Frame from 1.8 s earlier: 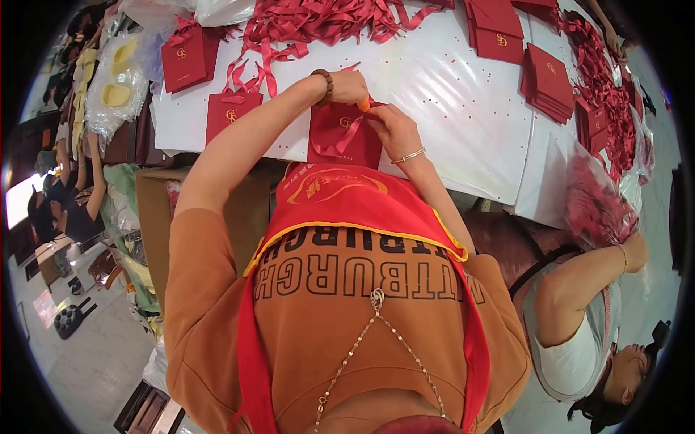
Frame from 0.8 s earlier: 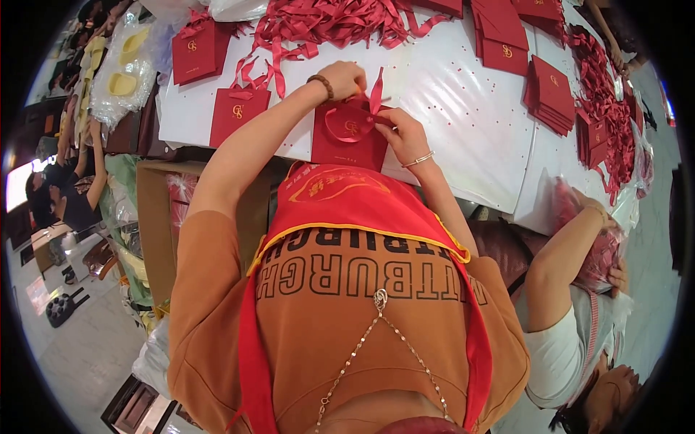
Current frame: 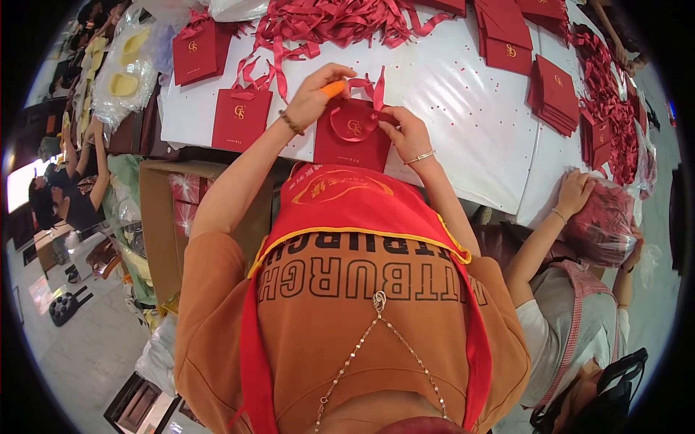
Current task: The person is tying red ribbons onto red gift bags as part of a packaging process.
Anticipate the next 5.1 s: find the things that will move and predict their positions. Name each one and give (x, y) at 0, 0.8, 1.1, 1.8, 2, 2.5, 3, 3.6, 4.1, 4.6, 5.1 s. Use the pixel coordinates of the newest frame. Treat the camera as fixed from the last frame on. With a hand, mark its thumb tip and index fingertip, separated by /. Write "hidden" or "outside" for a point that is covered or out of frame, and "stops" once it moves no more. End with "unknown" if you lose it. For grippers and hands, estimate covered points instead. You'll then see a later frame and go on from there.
red gift bag with ribbon handles: (352, 136) (344, 130) (348, 122) (253, 110) (244, 125) (211, 141) (202, 58) (198, 83) hidden hidden hidden
small stack of red gift bags with handles: (241, 119) (241, 119) (241, 119) (241, 119) (213, 137) (171, 137) (161, 43) (148, 53) hidden hidden hidden
thick stack of red gift bags with handles: (200, 54) (200, 54) (200, 54) (200, 54) (200, 54) (200, 54) (200, 54) (192, 87) (205, 68) (201, 81) (204, 82)
left hand: (344, 83)/(350, 67) (355, 40)/(352, 43) (325, 58)/(314, 45) (239, 106)/(232, 87) (231, 122)/(224, 110) (198, 134)/(194, 118) (183, 63)/(180, 56) (184, 83)/(183, 73) (214, 89)/(204, 59) (154, 100)/(177, 74) (155, 95)/(189, 64)
right hand: (383, 124)/(383, 111) (364, 129)/(373, 95) (369, 122)/(385, 94) (321, 93)/(329, 80) (278, 139)/(282, 120) (237, 149)/(244, 135) (203, 71)/(238, 54) (201, 75)/(209, 69) (217, 89)/(198, 47) (229, 84)/(219, 42) (233, 100)/(227, 39)

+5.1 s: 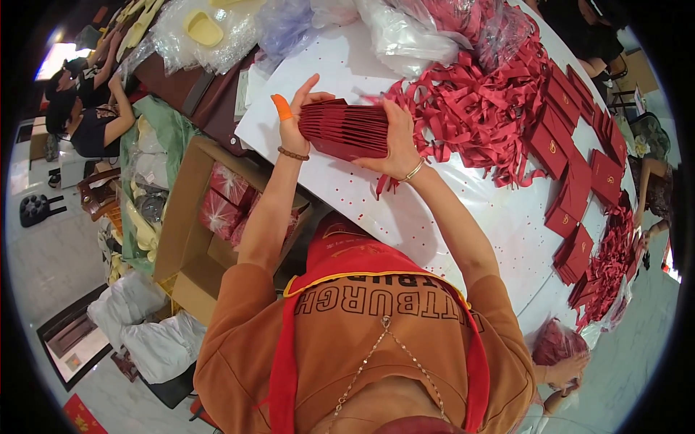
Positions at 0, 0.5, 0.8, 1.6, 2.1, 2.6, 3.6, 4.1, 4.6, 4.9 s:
thick stack of red gift bags with handles: (344, 128) (362, 135) (365, 134) (347, 158) (367, 235) (359, 232) (370, 180) (357, 149) (365, 180) (365, 220)
left hand: (272, 97)/(322, 80) (351, 148)/(358, 112) (352, 142)/(357, 116) (337, 156)/(329, 132) (353, 222)/(362, 191) (348, 223)/(357, 194) (344, 172)/(345, 141) (340, 158)/(344, 133) (359, 173)/(353, 130) (359, 205)/(368, 181)
right hand: (357, 159)/(388, 95) (362, 148)/(379, 109) (361, 150)/(377, 114) (362, 173)/(368, 153) (378, 190)/(369, 169) (373, 157)/(362, 163) (406, 211)/(406, 145) (383, 173)/(399, 143) (392, 181)/(397, 153) (379, 206)/(380, 180)

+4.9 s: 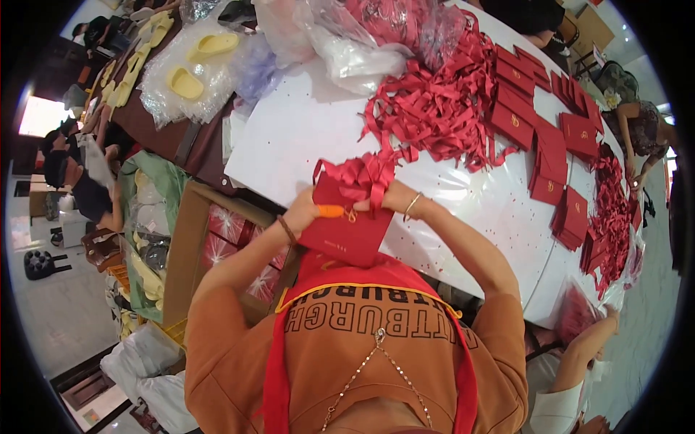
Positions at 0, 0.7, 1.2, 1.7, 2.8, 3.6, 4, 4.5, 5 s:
thick stack of red gift bags with handles: (346, 222) (302, 166) (295, 119) (292, 97) (299, 99) (293, 94) stops
stack of flat red bags without handles: (513, 125) (513, 125) (513, 125) (513, 125) (513, 125) (513, 125) (512, 124) (511, 122) (543, 155)
pile of loose red ribbons: (434, 111) (434, 111) (434, 111) (434, 111) (434, 111) (439, 103) (432, 96) stops
left hand: (340, 212)/(345, 191) (295, 147)/(299, 123) (281, 108)/(288, 106) (294, 82)/(302, 78) (301, 74)/(305, 66) (453, 156)/(465, 148) (455, 138)/(463, 130) (471, 134)/(482, 118) (507, 161)/(535, 125)
right hand: (359, 210)/(358, 189) (314, 145)/(318, 129) (304, 119)/(317, 126) (318, 78)/(323, 91) (365, 138)/(364, 138) (513, 130)/(523, 135) (505, 126)/(521, 137) (504, 130)/(516, 140) (519, 168)/(525, 151)

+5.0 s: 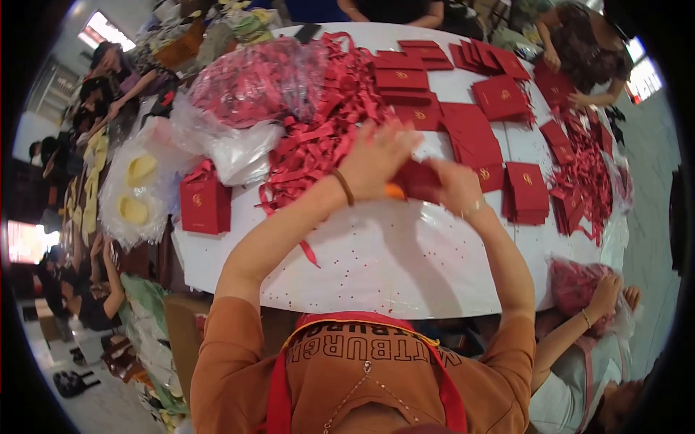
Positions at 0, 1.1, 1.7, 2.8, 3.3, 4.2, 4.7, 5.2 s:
stack of flat red bags without handles: (418, 180) (375, 297) (367, 300) (372, 295) (370, 291) (368, 303) stops
single red ribbon: hidden hidden hidden (256, 174) (296, 246) (287, 262) (288, 261) (283, 259)
left hand: (406, 188)/(417, 136) (317, 267)/(328, 254) (192, 174)/(195, 169) (243, 163)/(237, 145) (303, 226)/(311, 227) (344, 274)/(344, 269) (349, 277)/(349, 272) (332, 263)/(330, 260)
right hand: (425, 186)/(427, 164) (392, 277)/(409, 249) (385, 280)/(403, 252) (383, 278)/(399, 250) (382, 273)/(405, 247) (357, 278)/(364, 265) (358, 280)/(360, 264) (363, 268)/(367, 257)

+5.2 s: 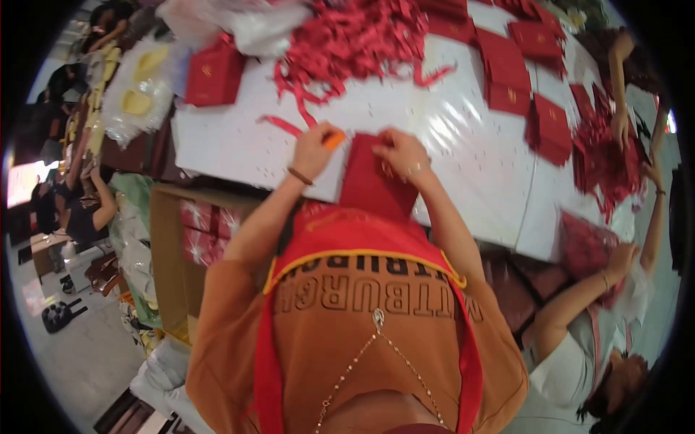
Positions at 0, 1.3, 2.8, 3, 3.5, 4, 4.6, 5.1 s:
single red ribbon: (289, 127) (301, 134) (306, 136) (303, 134) (301, 132) (330, 153) (358, 157) (340, 151)
left hand: (343, 139)/(341, 136) (362, 148)/(360, 145) (363, 159)/(363, 154) (362, 157)/(362, 153) (364, 145)/(358, 143) (365, 153)/(369, 155) (341, 170)/(348, 130) (321, 144)/(306, 144)
right hand: (376, 152)/(381, 144) (373, 159)/(373, 145) (369, 160)/(369, 153) (369, 160)/(369, 149) (369, 163)/(377, 151) (368, 168)/(374, 157) (377, 158)/(380, 144) (376, 158)/(379, 142)

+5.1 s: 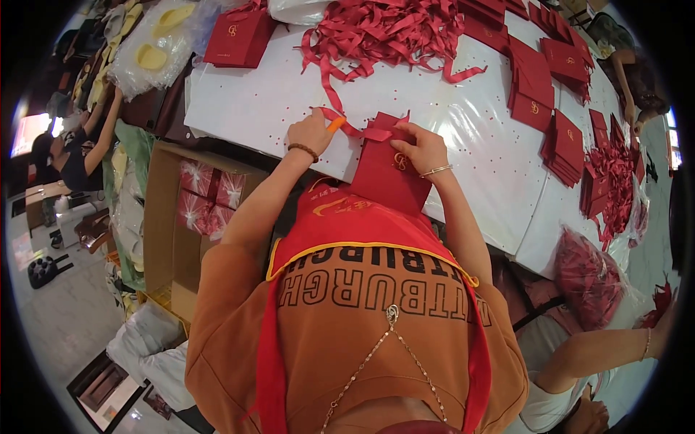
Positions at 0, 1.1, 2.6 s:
single red ribbon: (356, 130) (383, 115) (362, 135)
left hand: (338, 120)/(322, 118) (382, 127)/(383, 122) (409, 147)/(410, 143)
right hand: (394, 142)/(398, 127) (396, 151)/(405, 136) (416, 157)/(417, 145)

